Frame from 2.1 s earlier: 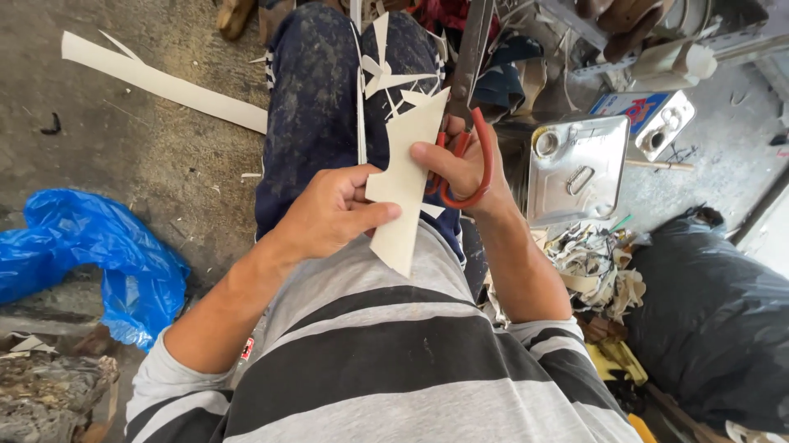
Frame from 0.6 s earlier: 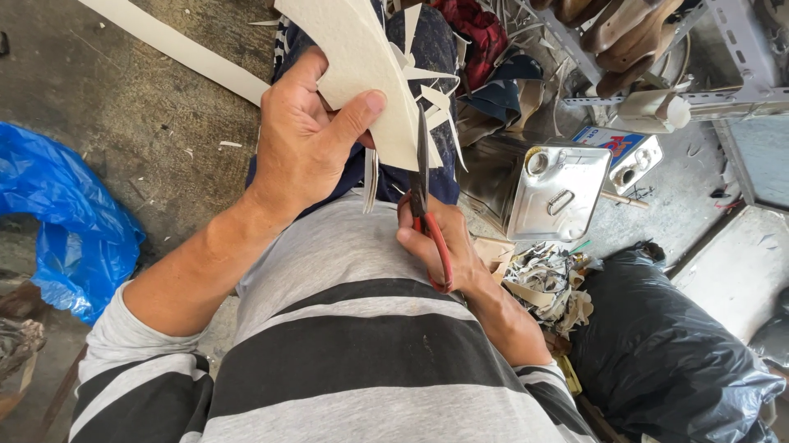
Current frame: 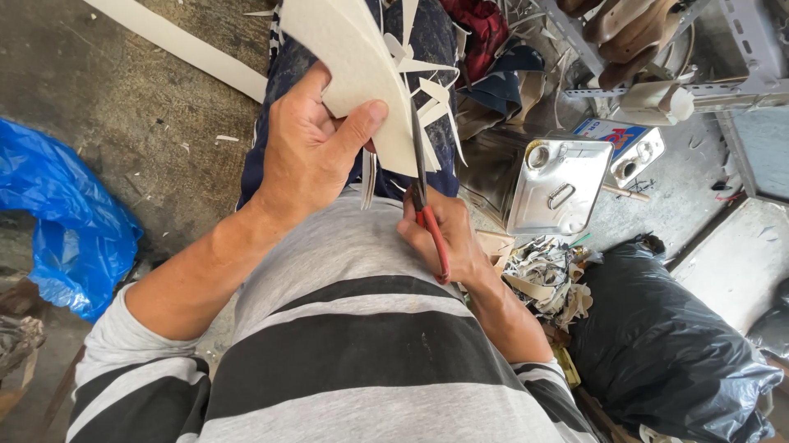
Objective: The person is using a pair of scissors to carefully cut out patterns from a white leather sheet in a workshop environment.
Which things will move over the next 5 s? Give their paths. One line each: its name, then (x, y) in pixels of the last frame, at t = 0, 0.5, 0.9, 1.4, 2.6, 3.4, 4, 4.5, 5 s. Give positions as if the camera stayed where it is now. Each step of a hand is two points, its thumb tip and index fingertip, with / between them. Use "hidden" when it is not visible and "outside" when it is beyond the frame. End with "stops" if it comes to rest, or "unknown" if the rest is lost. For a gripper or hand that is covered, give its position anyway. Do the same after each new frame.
red-handled scissors: (420, 194) (426, 186) (422, 192) (423, 190) (430, 188) (428, 184) (428, 183) (429, 184) (434, 178)
curved cream pattern template: (364, 76) (372, 102) (374, 100) (376, 116) (390, 136) (390, 154) (397, 169) (397, 179) (399, 196)
small white leather piece: (376, 59) (382, 81) (386, 79) (386, 92) (403, 110) (402, 127) (406, 151) (406, 168) (409, 188)
left hand: (384, 106)/(367, 82) (396, 129)/(380, 124) (390, 126)/(373, 115) (395, 138)/(387, 130) (409, 165)/(406, 144) (405, 174)/(408, 148) (410, 193)/(415, 167) (407, 199)/(419, 164) (406, 215)/(420, 178)
right hand: (403, 225)/(415, 233) (400, 217)/(400, 212) (413, 228)/(418, 236) (398, 220)/(405, 231) (388, 190)/(405, 213) (400, 211)/(417, 226) (409, 207)/(424, 221) (405, 207)/(426, 219) (407, 200)/(421, 209)

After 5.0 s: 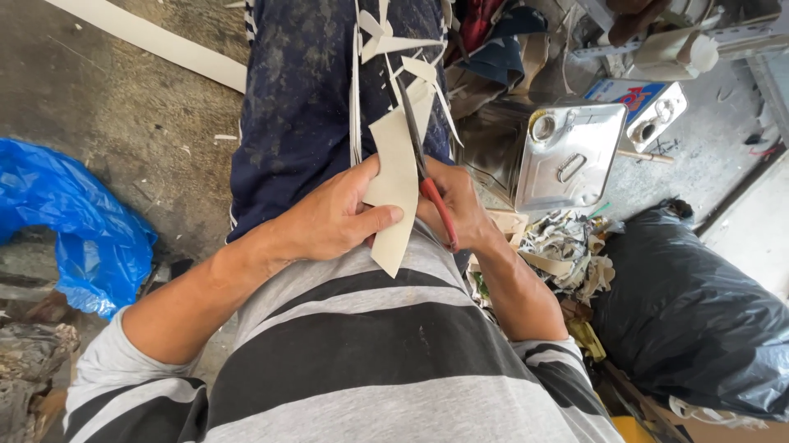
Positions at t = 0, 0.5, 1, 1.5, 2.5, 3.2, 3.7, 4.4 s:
red-handled scissors: (422, 170) (430, 162) (464, 112) (482, 122) outside (566, 23) (434, 139) (441, 100)
curved cream pattern template: (396, 187) (401, 199) (352, 101) (378, 94) (417, 127) (417, 127) (413, 127) (402, 99)
small white leather piece: (397, 182) (400, 194) (353, 102) (435, 132) outside hidden hidden hidden
long white leather strip: (148, 37) (148, 37) (148, 37) (148, 37) (148, 37) (148, 37) (148, 37) (113, 2)
left hand: (396, 211)/(408, 170) (403, 220)/(409, 198) (329, 105)/(351, 116) (403, 113)/(385, 88) (486, 4)/outside (314, 114)/(317, 100) (185, 75)/(187, 71) (250, 80)/(252, 87)
right hand: (395, 196)/(411, 203) (407, 186)/(424, 201) (431, 146)/(443, 148) (451, 139)/(449, 127) (610, 7)/(606, 10) (545, 48)/(573, 33) (404, 155)/(441, 134) (413, 109)/(428, 103)

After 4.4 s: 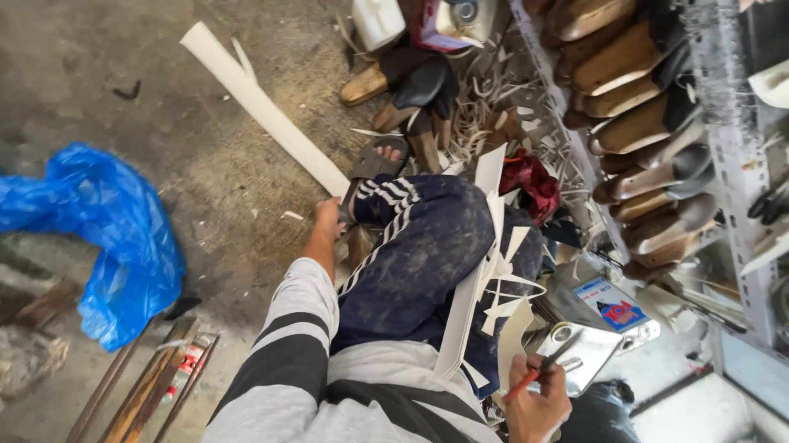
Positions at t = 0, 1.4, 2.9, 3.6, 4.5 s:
red-handled scissors: (544, 367) (602, 401) (506, 353) (493, 389) (491, 386)
curved cream pattern template: (510, 345) (545, 392) (460, 381) (460, 403) (452, 395)
long white leather strip: (265, 113) (457, 249) (466, 324) (463, 346) (459, 326)
left hand: (341, 198)/(337, 199) (442, 393)/(445, 358) (452, 409)/(467, 376) (460, 423)/(468, 387) (436, 386)/(455, 358)
right hand: (519, 360)/(530, 359) (561, 406)/(574, 398) (476, 374)/(488, 357) (472, 407)/(484, 391) (466, 406)/(480, 389)

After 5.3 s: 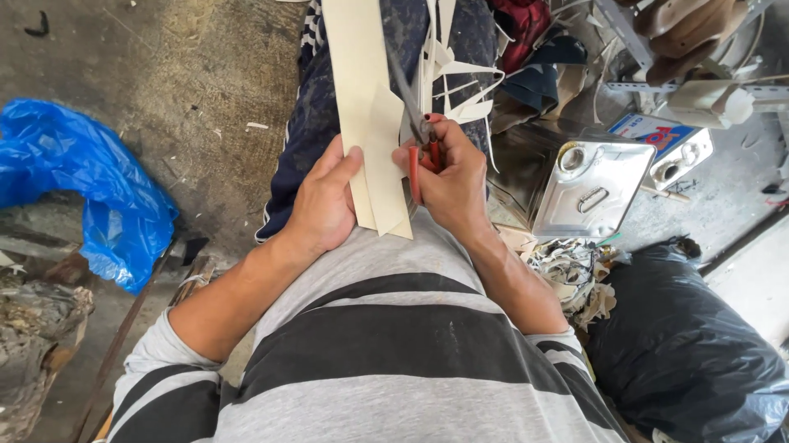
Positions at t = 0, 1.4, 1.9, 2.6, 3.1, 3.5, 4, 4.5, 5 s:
red-handled scissors: (419, 132) (416, 134) (415, 139) (525, 103) (451, 142) (440, 196) (409, 206) (404, 206) (358, 202)
curved cream pattern template: (383, 162) (388, 164) (385, 168) (388, 157) (388, 177) (350, 177) (350, 199) (342, 198) (309, 217)
long white leather strip: (360, 74) (374, 80) (372, 86) (363, 80) (378, 89) (357, 115) (353, 132) (340, 124) (283, 112)
left hand: (357, 150)/(366, 127) (360, 153)/(376, 141) (370, 167)/(384, 142) (379, 175)/(384, 135) (383, 168)/(391, 147) (357, 169)/(363, 142) (353, 187)/(359, 166) (345, 186)/(350, 167) (304, 202)/(311, 172)
right hand: (390, 153)/(408, 144) (391, 156)/(409, 145) (394, 161)/(415, 152) (497, 134)/(473, 130) (397, 192)/(413, 173) (425, 252)/(417, 227) (398, 258)/(395, 240) (394, 247)/(405, 249) (355, 240)/(376, 248)

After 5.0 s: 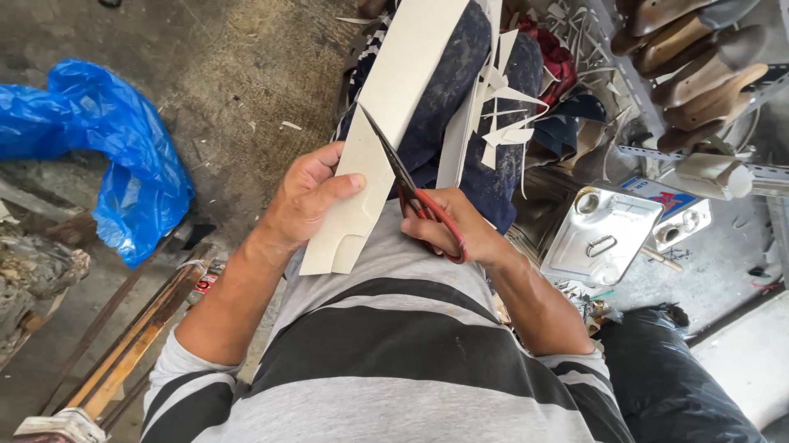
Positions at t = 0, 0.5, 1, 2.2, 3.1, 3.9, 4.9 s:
red-handled scissors: (409, 192) (486, 161) (515, 163) (496, 192) (493, 217) (493, 222) (506, 208)
curved cream pattern template: (364, 197) (418, 138) (444, 128) (446, 64) (491, 95) (485, 102) (489, 135)
long white leather strip: (401, 80) (417, 69) stops
left hand: (364, 181)/(373, 157) (406, 111)/(401, 95) (465, 168)/(458, 148) (480, 95)/(451, 63) (494, 141)/(486, 73) (487, 147)/(479, 93) (500, 177)/(494, 124)
right hand: (400, 227)/(418, 239) (433, 203)/(443, 187) (463, 198)/(469, 185) (459, 219)/(461, 206) (477, 256)/(469, 243) (470, 252)/(486, 259) (480, 248)/(478, 240)

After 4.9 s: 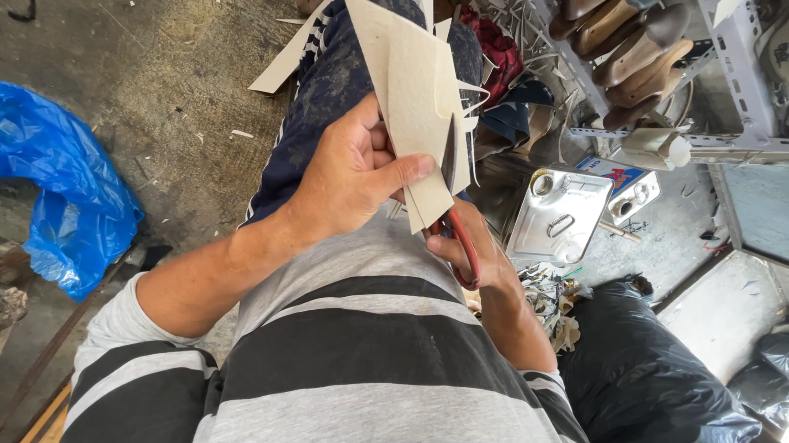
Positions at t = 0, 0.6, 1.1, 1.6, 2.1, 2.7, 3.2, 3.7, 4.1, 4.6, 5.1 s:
red-handled scissors: (449, 197) (458, 189) (469, 175) (474, 170) (495, 139) (474, 175) (445, 210) (447, 215) (448, 214) (443, 211) (451, 206)
curved cream pattern template: (417, 123) (422, 130) (431, 129) (439, 135) (453, 132) (436, 116) (403, 155) (396, 158) (398, 161) (401, 172) (414, 172)
left hand: (432, 165)/(422, 112) (438, 164)/(429, 123) (449, 157)/(444, 132) (466, 150)/(460, 145) (472, 151)/(468, 150) (443, 133)/(437, 130) (402, 177)/(404, 169) (399, 174)/(402, 164) (401, 176)/(399, 165) (407, 183)/(403, 177) (430, 180)/(428, 178)
right hand: (425, 239)/(427, 232) (430, 236)/(407, 203) (436, 224)/(435, 214) (449, 204)/(452, 188) (455, 197)/(463, 174) (426, 193)/(426, 194) (434, 251)/(430, 235) (432, 254)/(438, 235) (434, 244)/(441, 235) (429, 253)/(432, 244) (427, 243)/(426, 235)

